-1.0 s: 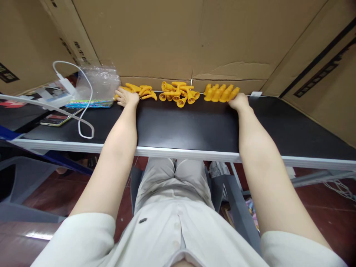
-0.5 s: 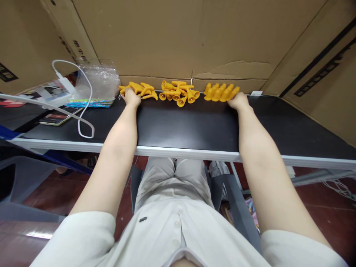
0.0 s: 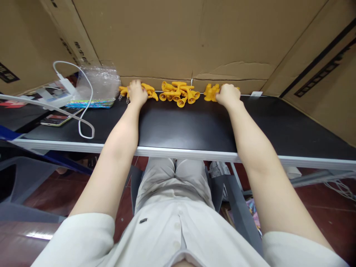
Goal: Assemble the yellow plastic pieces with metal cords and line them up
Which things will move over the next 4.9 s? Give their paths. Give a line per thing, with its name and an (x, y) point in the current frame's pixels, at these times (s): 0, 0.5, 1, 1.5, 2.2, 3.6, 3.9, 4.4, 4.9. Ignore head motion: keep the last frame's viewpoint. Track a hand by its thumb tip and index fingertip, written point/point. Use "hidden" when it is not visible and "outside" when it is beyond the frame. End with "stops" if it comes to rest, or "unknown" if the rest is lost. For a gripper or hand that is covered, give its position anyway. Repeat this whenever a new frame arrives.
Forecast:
yellow T-handle with metal spiral: hidden (166, 87) (167, 77) (167, 64) (172, 78) (176, 88) (175, 88) (164, 82) (148, 70)
yellow flared plastic sleeve: hidden hidden (166, 89) (184, 78) (191, 84) (194, 89) (203, 85) (224, 91) (211, 100)
left hand: (144, 91)/(144, 83) (167, 97)/(172, 94) (165, 81)/(165, 80) (154, 62)/(162, 69) (173, 86)/(172, 66) (173, 94)/(176, 84) (171, 94)/(173, 85) (161, 90)/(165, 84) (156, 81)/(157, 71)
right hand: (217, 92)/(219, 92) (201, 98)/(202, 100) (200, 99)/(199, 100) (193, 93)/(193, 80) (190, 90)/(194, 81) (193, 91)/(188, 86) (201, 85)/(197, 82) (217, 90)/(223, 89) (210, 98)/(215, 97)

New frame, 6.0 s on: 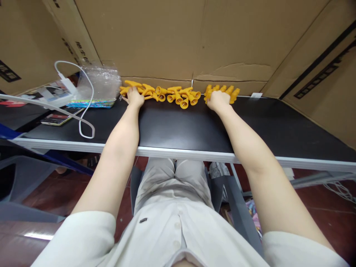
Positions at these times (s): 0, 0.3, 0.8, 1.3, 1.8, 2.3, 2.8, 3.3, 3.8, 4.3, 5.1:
yellow T-handle with metal spiral: hidden hidden (186, 92) (179, 87) (170, 80) (176, 89) (178, 90) (151, 78) (125, 77) (128, 83) (135, 85)
yellow flared plastic sleeve: (184, 104) (184, 104) (190, 103) (187, 96) (184, 89) (194, 89) (195, 90) (224, 93) (219, 99) (218, 96) hidden
yellow T-handle with metal spiral: hidden hidden hidden hidden hidden hidden hidden (186, 93) (186, 93) (186, 93) (186, 81)
yellow flared plastic sleeve: hidden hidden hidden hidden hidden hidden hidden (196, 99) (196, 99) (196, 99) (198, 88)
left hand: (148, 91)/(140, 91) (151, 91)/(141, 92) (141, 98)/(140, 94) (151, 90)/(151, 79) (169, 90)/(174, 81) (174, 94)/(177, 86) (176, 95)/(177, 87) (153, 84)/(154, 81) (134, 84)/(135, 81) (141, 91)/(139, 90) (157, 87)/(156, 72)
right hand: (200, 98)/(207, 93) (189, 102)/(188, 95) (184, 108)/(184, 103) unknown

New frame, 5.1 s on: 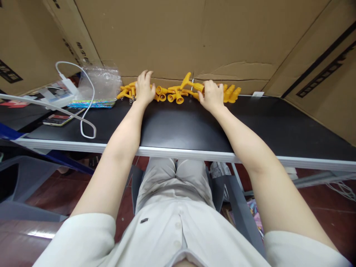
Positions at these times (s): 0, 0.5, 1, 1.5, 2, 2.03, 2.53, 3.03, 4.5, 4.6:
yellow T-handle with metal spiral: (187, 81) (172, 77) (175, 89) (178, 85) (179, 92) (179, 92) (179, 93) (180, 93) (159, 102) (159, 102)
yellow flared plastic sleeve: (199, 88) (190, 85) (193, 88) (193, 88) (193, 90) (193, 90) (195, 92) (195, 93) hidden (227, 97)
left hand: (158, 87)/(157, 72) (171, 89)/(176, 77) (175, 96)/(176, 89) (175, 93)/(181, 83) (182, 97)/(179, 96) (182, 97)/(179, 96) (179, 99)/(179, 93) (179, 99)/(182, 91) (159, 95)/(158, 93) (160, 93)/(159, 91)
right hand: (199, 92)/(200, 87) (193, 90)/(190, 83) (196, 90)/(192, 84) (194, 92)/(190, 87) (196, 89)/(191, 86) (195, 89)/(191, 87) (192, 94)/(189, 90) (194, 92)/(190, 91) unknown

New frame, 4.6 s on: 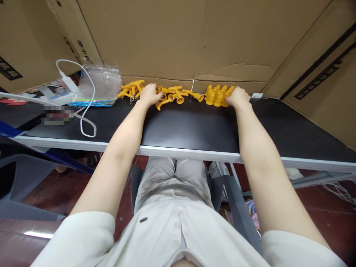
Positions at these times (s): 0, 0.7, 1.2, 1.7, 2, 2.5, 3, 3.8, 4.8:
yellow T-handle with metal spiral: (159, 102) (140, 68) (134, 84) (136, 83) (138, 83) hidden hidden hidden hidden
yellow T-handle with metal spiral: (186, 93) (186, 93) (186, 93) (186, 93) (187, 92) (190, 77) (170, 81) (176, 87) (179, 89)
yellow flared plastic sleeve: (198, 97) (198, 97) (198, 97) (196, 96) (196, 97) (199, 86) (187, 87) (193, 89) (195, 90)
left hand: (161, 93)/(159, 91) (151, 81)/(148, 72) (145, 93)/(138, 88) (148, 94)/(139, 84) (152, 93)/(143, 85) (155, 85)/(147, 69) (170, 90)/(175, 78) (175, 93)/(180, 83) (176, 94)/(179, 86)
right hand: (227, 98)/(232, 92) (215, 85)/(213, 84) (202, 93)/(202, 93) (198, 101)/(198, 95) (196, 101)/(196, 97) (198, 93)/(198, 82) (191, 93)/(183, 83) (192, 92)/(188, 87) (193, 92)/(190, 87)

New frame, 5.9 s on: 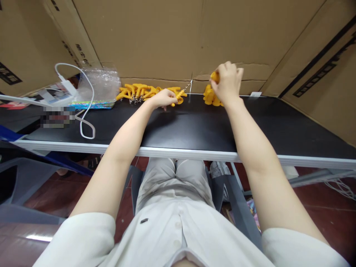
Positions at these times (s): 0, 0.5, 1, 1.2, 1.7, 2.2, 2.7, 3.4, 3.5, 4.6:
yellow T-handle with metal spiral: (176, 98) (159, 78) (130, 71) (130, 73) (131, 80) (131, 85) hidden hidden hidden hidden
yellow flared plastic sleeve: (215, 77) (234, 101) stops
yellow T-handle with metal spiral: hidden hidden hidden hidden hidden hidden hidden (154, 83) (153, 82) (170, 81)
yellow flared plastic sleeve: hidden hidden hidden hidden hidden hidden hidden (169, 81) (170, 81) (187, 87)
left hand: (178, 104)/(174, 104) (165, 89)/(165, 79) (148, 83)/(142, 78) (138, 87)/(138, 81) unknown
right hand: (211, 80)/(213, 72) (237, 102)/(241, 94) (239, 107)/(238, 97) (237, 105)/(237, 100) (237, 90)/(243, 86) (233, 82)/(233, 83) (213, 84)/(211, 87) (200, 88)/(197, 91) (199, 89)/(196, 91) (183, 94)/(184, 87)

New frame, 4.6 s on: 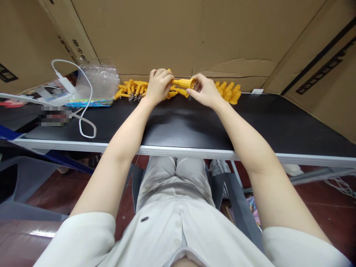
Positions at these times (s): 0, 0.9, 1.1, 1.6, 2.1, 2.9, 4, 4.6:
yellow T-handle with metal spiral: (170, 78) (170, 83) (174, 86) (176, 87) (175, 87) (176, 88) (134, 70) (135, 77)
yellow flared plastic sleeve: (187, 84) (188, 86) (191, 89) (192, 89) (192, 90) (194, 90) hidden (210, 101)
left hand: (171, 84)/(178, 81) (170, 89)/(175, 77) (173, 92)/(178, 80) (175, 92)/(179, 81) (173, 93)/(178, 81) (175, 93)/(178, 82) (147, 74)/(141, 69) (138, 90)/(138, 82)

